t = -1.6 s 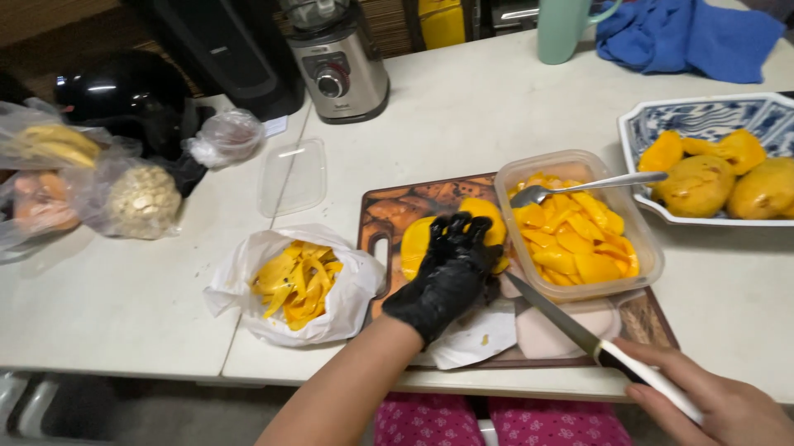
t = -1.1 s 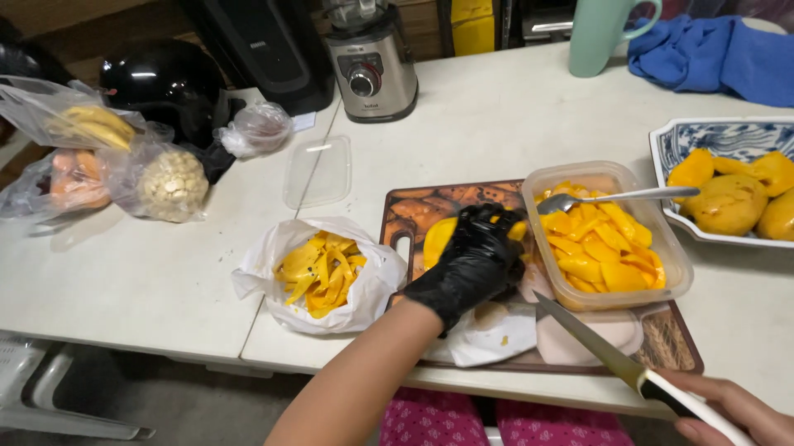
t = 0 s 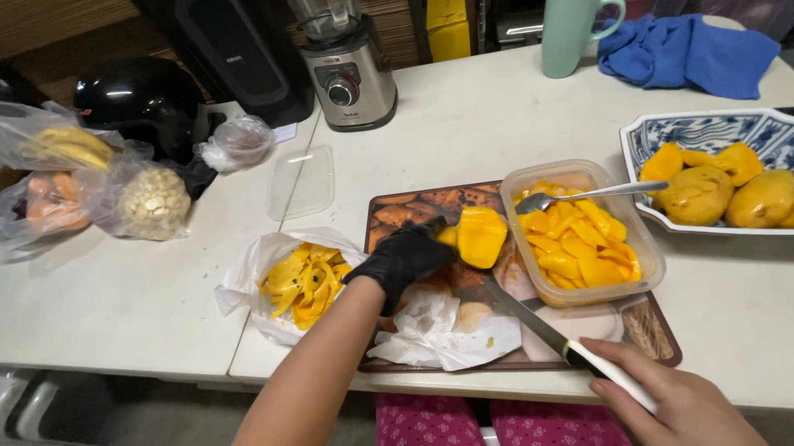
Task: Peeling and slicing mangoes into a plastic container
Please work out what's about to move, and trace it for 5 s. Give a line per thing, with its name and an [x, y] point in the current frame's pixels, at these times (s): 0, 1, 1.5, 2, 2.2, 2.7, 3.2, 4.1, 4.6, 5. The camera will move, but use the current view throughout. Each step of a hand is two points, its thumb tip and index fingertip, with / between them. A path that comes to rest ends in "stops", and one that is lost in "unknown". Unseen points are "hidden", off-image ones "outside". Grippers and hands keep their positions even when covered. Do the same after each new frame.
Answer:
knife with black and white handle: [567, 348] [485, 280] [496, 268] [504, 269] [498, 267] [480, 257] [457, 249] [454, 250] [457, 260] [452, 266]
large mango cheek: [447, 237] [454, 266] [423, 237] [433, 234] [433, 233] [432, 234] [428, 229] [426, 233] stops
left hand: [457, 255]/[444, 218] [477, 299]/[439, 213] [444, 252]/[418, 215] [453, 255]/[429, 217] [452, 252]/[426, 216] [450, 250]/[425, 213] [449, 250]/[420, 209] [438, 246]/[409, 203] [437, 245]/[419, 212] [434, 245]/[416, 211]
right hand: [596, 389]/[581, 339] [505, 318]/[504, 277] [516, 301]/[508, 262] [534, 303]/[517, 258] [529, 301]/[513, 258] [504, 289]/[494, 252] [479, 281]/[471, 248] [474, 278]/[469, 257] [472, 286]/[468, 267] [463, 288]/[456, 261]

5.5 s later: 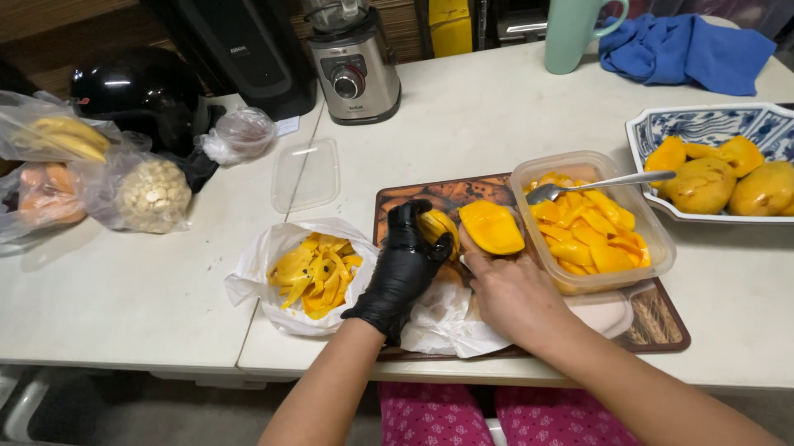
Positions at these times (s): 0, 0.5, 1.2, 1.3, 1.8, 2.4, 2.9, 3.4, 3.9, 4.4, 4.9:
knife with black and white handle: [462, 260] [485, 280] [569, 313] [575, 318] [553, 308] [503, 292] [527, 308] [532, 314] [554, 326] [585, 314] [568, 309]
large mango cheek: [440, 230] [438, 221] [460, 224] [459, 222] [446, 225] [449, 229] [443, 230] [443, 230] [444, 236] [447, 243] [460, 189]
mango pit slice: hidden hidden [442, 200] [437, 194] [435, 237] [411, 205] [430, 184] [448, 180] [427, 195] stops
left hand: [449, 241]/[428, 206] [456, 232]/[430, 193] [474, 207]/[425, 184] [468, 199]/[434, 189] [442, 222]/[422, 201] [404, 192]/[394, 169] [414, 169]/[402, 152] [447, 203]/[443, 163] [419, 209]/[433, 196] [431, 246]/[444, 214] [455, 196]/[439, 177]
right hand: [472, 282]/[466, 259] [513, 308]/[498, 291] [601, 343]/[585, 303] [608, 350]/[589, 307] [581, 343]/[566, 299] [525, 320]/[514, 282] [550, 337]/[539, 294] [560, 344]/[547, 305] [584, 357]/[568, 313] [620, 352]/[608, 313] [643, 302]/[642, 270]

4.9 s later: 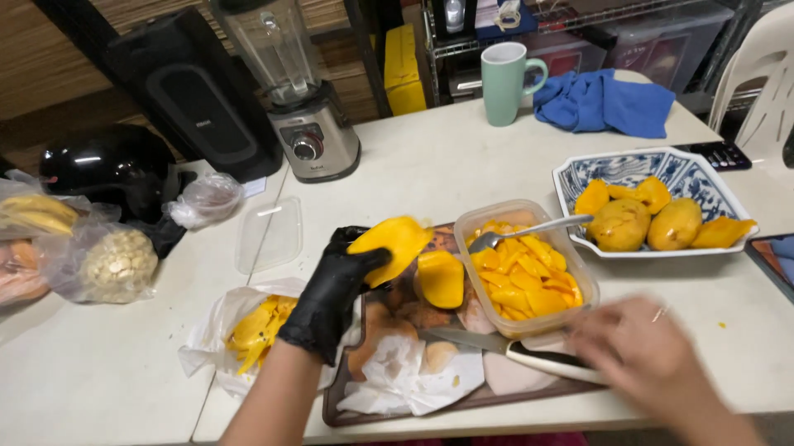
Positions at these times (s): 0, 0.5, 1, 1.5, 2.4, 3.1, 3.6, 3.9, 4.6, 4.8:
metal spoon: [527, 232] [539, 228] [543, 233] [581, 185] [528, 229] [521, 237] [514, 252] [519, 244] [516, 203] [511, 208]
large mango cheek: [391, 247] [466, 211] [467, 185] [484, 188] [495, 198] [485, 203] [480, 205] [465, 203] [471, 198] [470, 199]
left hand: [390, 251]/[376, 234] [471, 210]/[471, 217] [464, 182]/[464, 180] [473, 182]/[490, 179] [459, 177]/[477, 158] [446, 183]/[463, 163] [442, 188]/[460, 168] [429, 195]/[439, 178] [430, 190]/[439, 164] [432, 182]/[446, 159]
right hand: [573, 340]/[565, 309] [566, 231]/[558, 221] [563, 243]/[574, 239] [632, 208]/[611, 195] [569, 256]/[543, 234] [552, 245]/[539, 248] [548, 256]/[536, 260] [559, 250]/[539, 251] [558, 234]/[535, 209] [560, 243]/[539, 221]

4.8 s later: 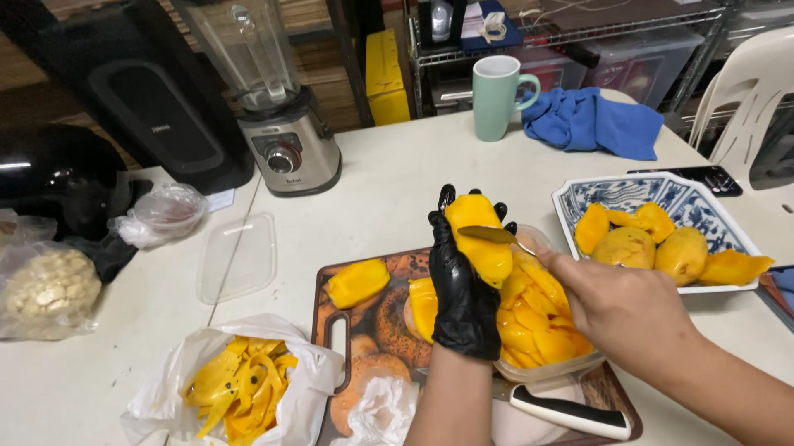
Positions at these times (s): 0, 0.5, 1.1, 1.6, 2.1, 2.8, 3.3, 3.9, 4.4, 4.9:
metal spoon: [521, 245] [519, 266] [554, 268] [533, 239] [534, 260] [569, 272] [557, 245] [521, 250] [524, 265] [574, 292]
large mango cheek: [479, 237] [485, 238] [457, 228] [482, 238] [488, 236] [485, 238] [486, 240] [492, 242] [493, 239] [476, 236]
left hand: [435, 215]/[447, 187] [437, 216]/[451, 187] [423, 225]/[437, 211] [468, 219]/[473, 193] [460, 217]/[474, 193] [465, 220]/[467, 213] [454, 213]/[466, 205] [450, 220]/[473, 199] [443, 219]/[478, 190] [437, 221]/[449, 205]
right hand: [575, 285]/[552, 261] [549, 279]/[546, 287] [617, 285]/[605, 270] [605, 275]/[560, 250] [566, 276]/[552, 273] [615, 293]/[592, 288] [614, 281]/[586, 257] [547, 279]/[543, 264] [553, 273]/[551, 280] [632, 319]/[607, 292]

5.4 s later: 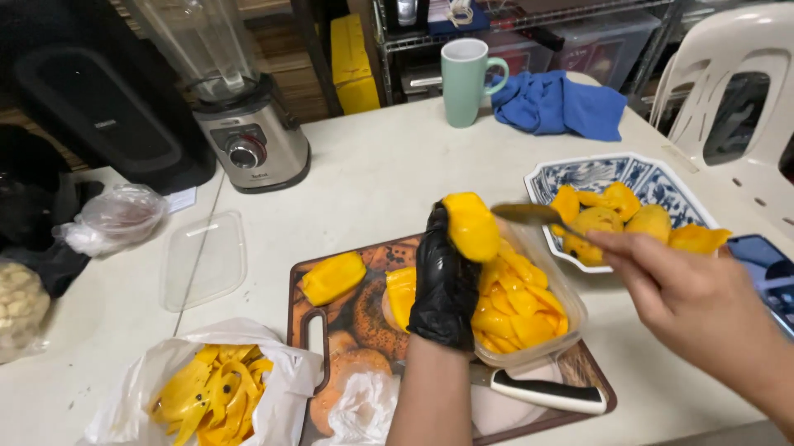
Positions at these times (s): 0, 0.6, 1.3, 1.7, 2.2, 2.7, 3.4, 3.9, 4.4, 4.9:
metal spoon: [566, 227] [541, 235] [509, 224] [491, 236] [497, 253] [534, 225] [559, 265] [568, 281] [556, 254] [515, 214]
large mango cheek: [471, 225] [476, 233] [480, 235] [472, 237] [473, 235] [450, 225] [478, 218] [473, 222] [473, 221] [459, 212]
left hand: [438, 207]/[455, 197] [439, 210]/[461, 201] [414, 214]/[442, 197] [408, 220]/[442, 194] [400, 221]/[441, 186] [400, 219]/[412, 210] [425, 211]/[425, 200] [416, 221]/[437, 209] [435, 229]/[440, 208] [408, 211]/[434, 193]
right hand: [619, 266]/[595, 241] [587, 264]/[573, 244] [554, 250]/[539, 231] [545, 273]/[524, 253] [521, 259]/[514, 264] [570, 240]/[556, 239] [614, 301]/[597, 282] [609, 321]/[588, 301] [597, 290]/[584, 272] [555, 241]/[542, 225]

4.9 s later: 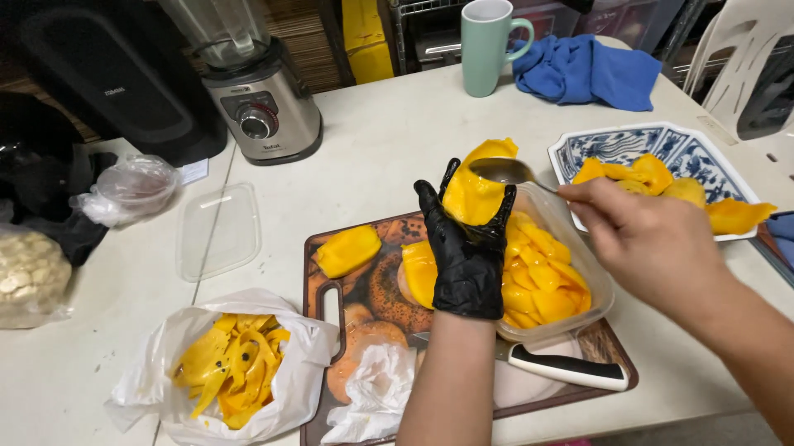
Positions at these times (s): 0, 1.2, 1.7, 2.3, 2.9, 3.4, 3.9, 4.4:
metal spoon: [538, 185] [507, 233] [558, 212] [494, 195] [484, 213] [513, 233] [552, 235] [553, 223]
large mango cheek: [479, 183] [477, 188] [458, 183] [467, 186] [468, 187] [486, 192] [440, 176] [268, 233]
left hand: [425, 181]/[452, 163] [423, 185]/[460, 160] [412, 188]/[430, 165] [411, 192]/[436, 163] [412, 192]/[448, 160] [423, 187]/[463, 159] [413, 179]/[417, 162] [257, 237]/[247, 205]
right hand: [580, 213]/[567, 196] [542, 237]/[543, 242] [612, 242]/[589, 226] [522, 218]/[518, 212] [513, 225]/[507, 226] [548, 237]/[548, 242] [604, 262]/[588, 241] [590, 247]/[577, 237]

